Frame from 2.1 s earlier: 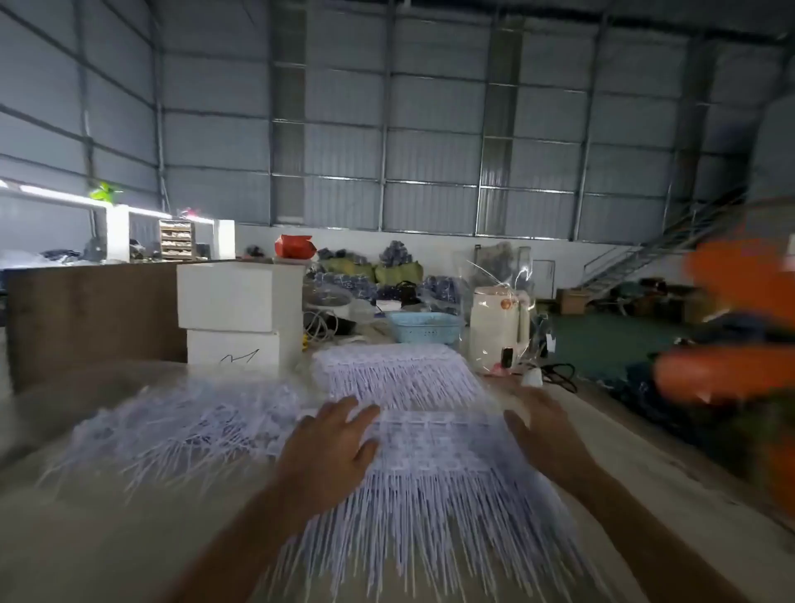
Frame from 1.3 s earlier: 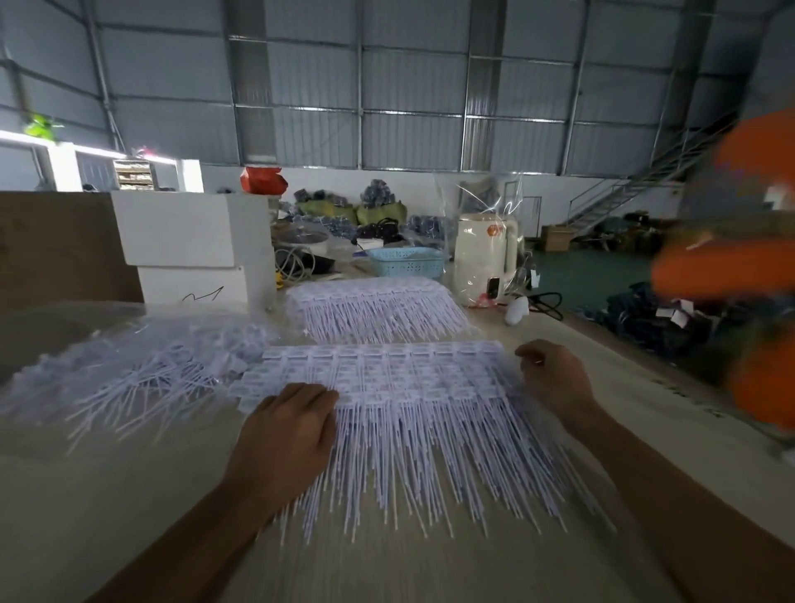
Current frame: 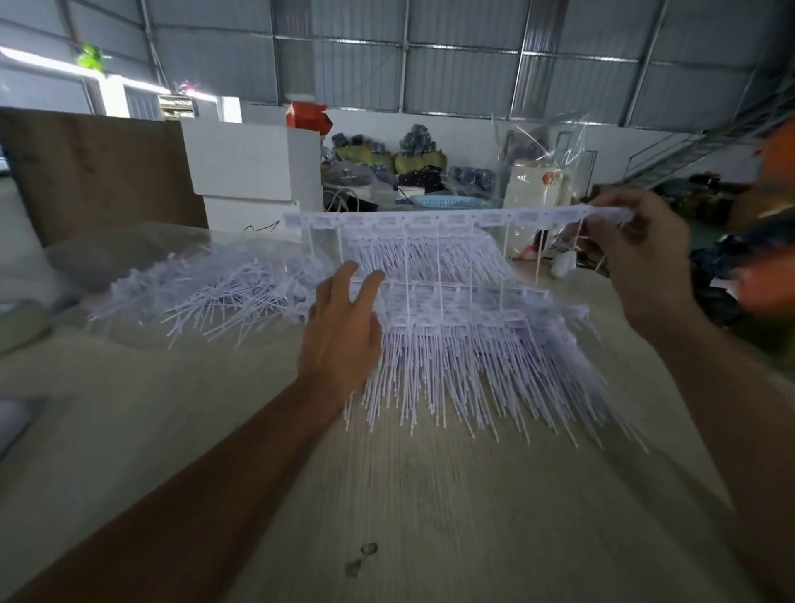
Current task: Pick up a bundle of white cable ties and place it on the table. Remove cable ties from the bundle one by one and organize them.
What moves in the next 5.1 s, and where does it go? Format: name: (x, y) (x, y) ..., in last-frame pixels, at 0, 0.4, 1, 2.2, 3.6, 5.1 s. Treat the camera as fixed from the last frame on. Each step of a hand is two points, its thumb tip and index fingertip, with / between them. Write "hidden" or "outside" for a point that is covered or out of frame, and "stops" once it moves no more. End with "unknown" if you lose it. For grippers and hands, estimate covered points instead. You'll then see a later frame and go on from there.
strip of white cable ties: (453, 220) (482, 135) (452, 187) (407, 333) (397, 328) (384, 352)
strip of white cable ties: (450, 288) (480, 287) (425, 341) stops
left hand: (369, 317)/(379, 274) (363, 246)/(373, 199) (367, 276)/(388, 226) (490, 330)/(488, 297) (496, 329)/(489, 304) (478, 351)/(477, 330)
right hand: (593, 220)/(593, 207) (663, 159)/(677, 145) (632, 186)/(633, 183) (528, 305)/(517, 326) (517, 297)/(506, 349) (564, 294)/(541, 286)

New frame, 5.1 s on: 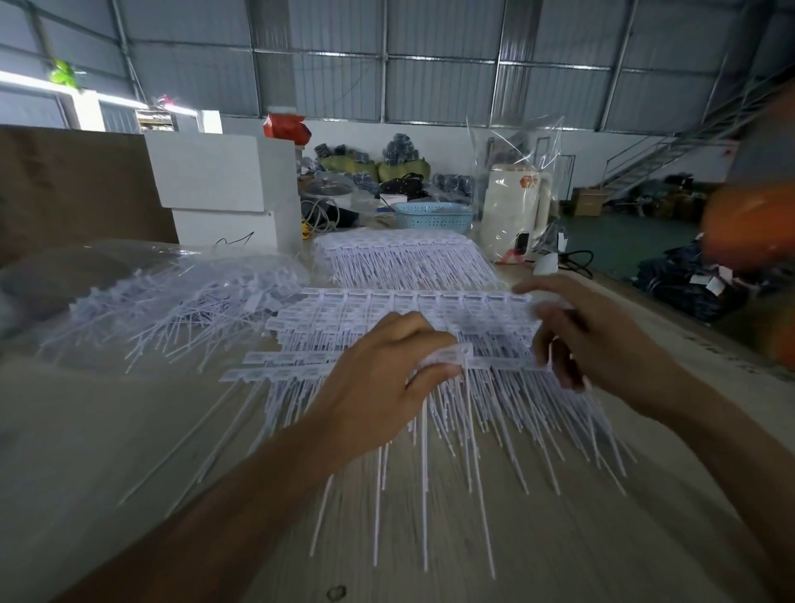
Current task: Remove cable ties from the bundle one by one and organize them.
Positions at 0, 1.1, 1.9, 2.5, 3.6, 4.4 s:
strip of white cable ties: (354, 368) (347, 377) (351, 367) (345, 377) (353, 368) (350, 383)
bunch of loose white cable ties: (556, 317) (502, 352) (506, 336) (493, 335) (494, 332) (505, 332)
left hand: (454, 363)/(452, 340) (454, 348)/(449, 327) (441, 358)/(446, 321) (435, 343)/(445, 343) (437, 362)/(443, 326) (429, 341)/(445, 338)
right hand: (541, 298)/(517, 291) (478, 341)/(481, 373) (477, 332)/(472, 365) (474, 335)/(469, 371) (473, 332)/(473, 367) (470, 331)/(472, 374)

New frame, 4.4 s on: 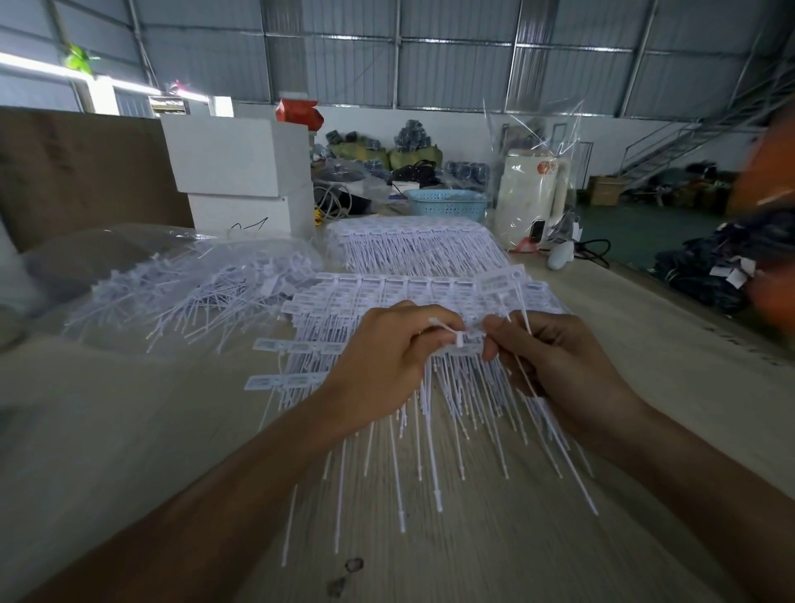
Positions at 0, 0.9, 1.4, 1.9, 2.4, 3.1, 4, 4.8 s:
strip of white cable ties: (366, 366) (364, 355) (400, 342) (377, 329) (385, 363) (384, 364) (410, 331) (402, 351)
bunch of loose white cable ties: (523, 317) (508, 319) (535, 313) (511, 322) (520, 320) (541, 312) (528, 318) (526, 322)
left hand: (446, 325)/(461, 323) (469, 349)/(464, 329) (456, 351)/(451, 313) (442, 344)/(443, 313) (453, 337)/(446, 349) (461, 336)/(465, 334) (447, 340)/(455, 301) (446, 331)/(455, 347)
right hand: (488, 315)/(488, 358) (477, 323)/(486, 364) (493, 319)/(510, 349) (475, 330)/(493, 364) (487, 323)/(490, 359) (519, 299)/(521, 336) (491, 319)/(500, 349) (492, 321)/(499, 357)

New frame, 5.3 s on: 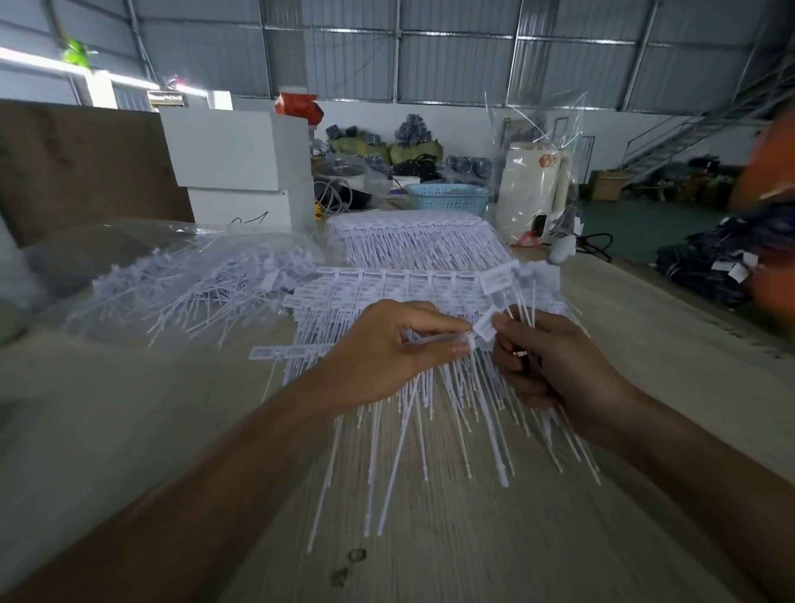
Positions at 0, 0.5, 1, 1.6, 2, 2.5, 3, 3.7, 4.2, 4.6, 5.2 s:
strip of white cable ties: (404, 348) (414, 337) (439, 321) (418, 341) (419, 343) (443, 331) (455, 321) (450, 326) (443, 344) (441, 345) (464, 326)
bunch of loose white cable ties: (528, 318) (509, 333) (532, 317) (516, 320) (547, 305) (517, 330) (522, 316) (524, 316) (530, 320) (530, 327) (517, 325)
left hand: (468, 343)/(475, 324) (458, 333)/(471, 302) (458, 330)/(463, 296) (447, 313)/(461, 332) (467, 335)/(480, 313) (481, 339)/(482, 314) (448, 325)/(455, 301) (458, 323)/(469, 314) (464, 331)/(468, 341) (468, 351)/(477, 312) (460, 333)/(479, 307)
right hand: (490, 320)/(513, 351) (470, 312)/(472, 351) (494, 302)/(509, 340) (489, 309)/(505, 346) (525, 284)/(528, 326) (477, 307)/(493, 362) (489, 303)/(498, 348) (495, 300)/(509, 344) (522, 286)/(522, 331) (500, 306)/(495, 344) (477, 320)/(502, 352)

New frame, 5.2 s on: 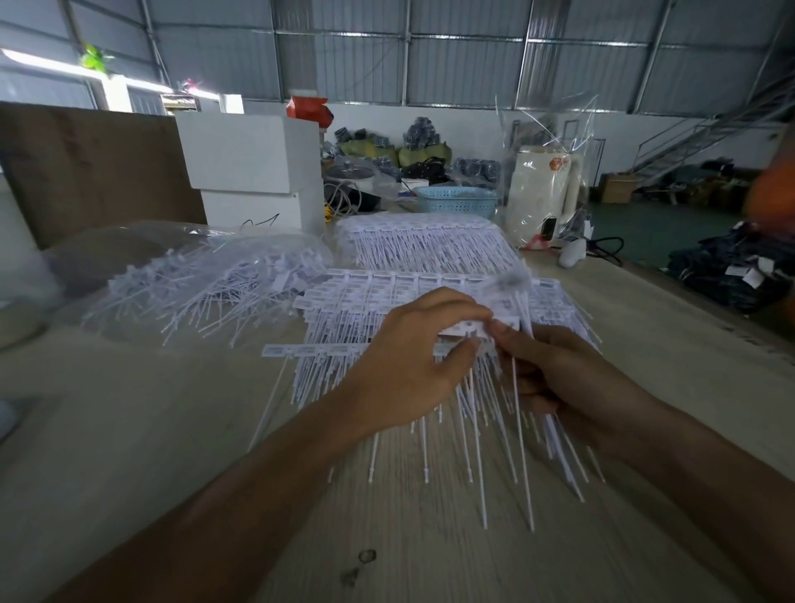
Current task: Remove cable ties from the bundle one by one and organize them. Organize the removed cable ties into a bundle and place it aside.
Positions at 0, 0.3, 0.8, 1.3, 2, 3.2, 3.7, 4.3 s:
strip of white cable ties: (475, 329) (475, 331) (460, 344) (483, 324) hidden hidden hidden hidden
bunch of loose white cable ties: (528, 329) (521, 333) (531, 333) (510, 356) (509, 349) (192, 272) hidden hidden
clear plastic bag of cable ties: (201, 280) (201, 280) (201, 280) (201, 280) (201, 280) (174, 235) (171, 254) (203, 277)
left hand: (470, 336)/(489, 311) (458, 330)/(467, 311) (470, 335)/(469, 357) (461, 335)/(482, 292) (347, 276)/(327, 195) (190, 169)/(207, 169) (211, 190)/(229, 176) (365, 313)/(370, 315)
right hand: (488, 324)/(512, 356) (487, 328)/(516, 355) (511, 311)/(529, 342) (485, 325)/(475, 361) (484, 339)/(473, 361) (208, 253)/(191, 255) (206, 318)/(199, 333) (527, 318)/(518, 319)

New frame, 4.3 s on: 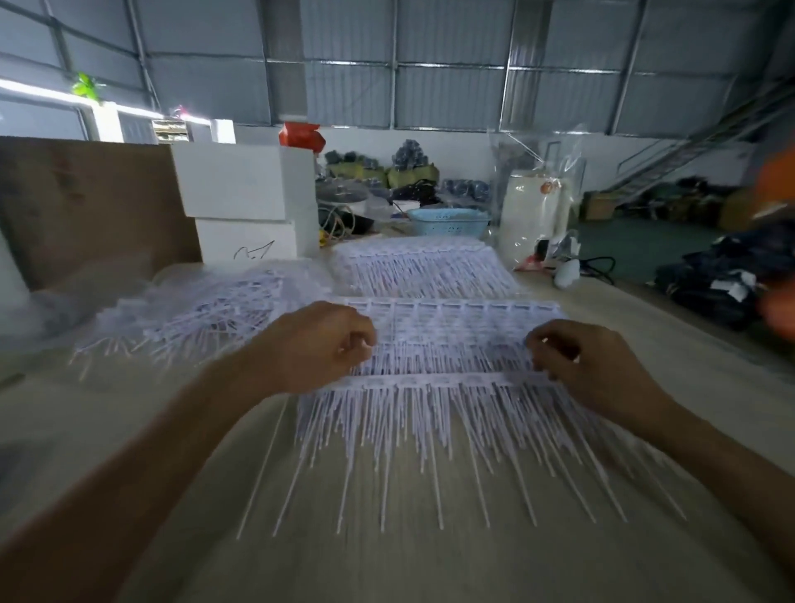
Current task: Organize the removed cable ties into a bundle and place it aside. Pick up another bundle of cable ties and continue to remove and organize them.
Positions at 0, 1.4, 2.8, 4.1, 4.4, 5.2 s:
strip of white cable ties: (429, 380) (429, 363) (353, 414) (367, 402) (368, 403) (362, 414)
left hand: (370, 346)/(374, 347) (369, 330)/(368, 314) (482, 408)/(478, 402) (462, 382)/(463, 384) (452, 382)/(462, 395) (484, 413)/(487, 396)
right hand: (533, 347)/(524, 348) (541, 370)/(516, 362) (533, 355)/(527, 366) (496, 389)/(492, 399) (497, 391)/(487, 399) (514, 381)/(499, 349)

